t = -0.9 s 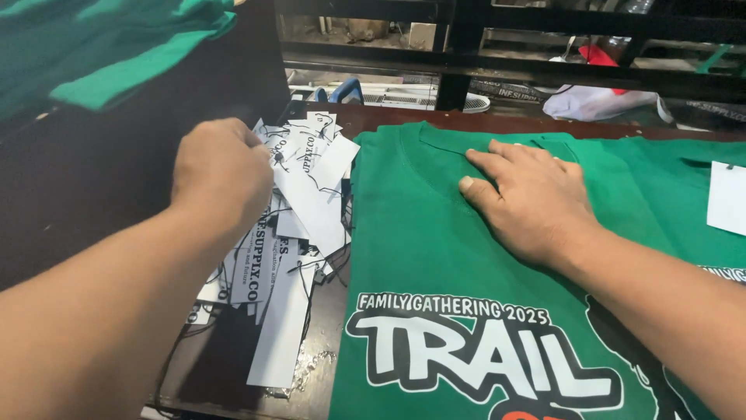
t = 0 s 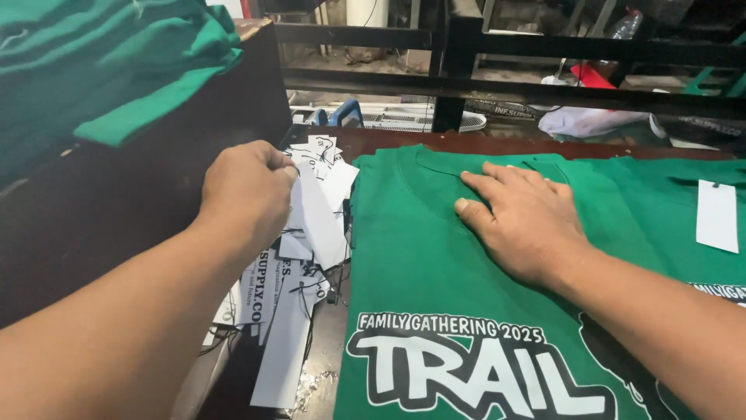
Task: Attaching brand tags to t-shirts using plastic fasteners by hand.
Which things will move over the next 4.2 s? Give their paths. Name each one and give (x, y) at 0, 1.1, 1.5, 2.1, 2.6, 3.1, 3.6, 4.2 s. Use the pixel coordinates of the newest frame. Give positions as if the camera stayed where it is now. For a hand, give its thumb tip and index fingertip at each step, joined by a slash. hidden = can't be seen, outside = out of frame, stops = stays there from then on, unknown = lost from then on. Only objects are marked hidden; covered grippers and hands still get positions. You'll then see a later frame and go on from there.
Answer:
white hang tag with black string fastener: (319, 217) (367, 192) (417, 187) (398, 186) (375, 247) (370, 253) (353, 243) (361, 231)
left hand: (282, 180)/(292, 171) (357, 162)/(352, 161) (393, 195)/(390, 202) (408, 214)/(390, 204) (455, 233)/(461, 189) (456, 204)/(458, 206) (429, 189)/(417, 176) (511, 218)/(511, 205)
right hand: (457, 196)/(463, 178) (348, 167)/(353, 157) (406, 150)/(429, 166) (463, 158)/(478, 181) (474, 206)/(472, 212) (535, 209)/(529, 216) (528, 203)/(526, 208) (529, 216)/(518, 184)

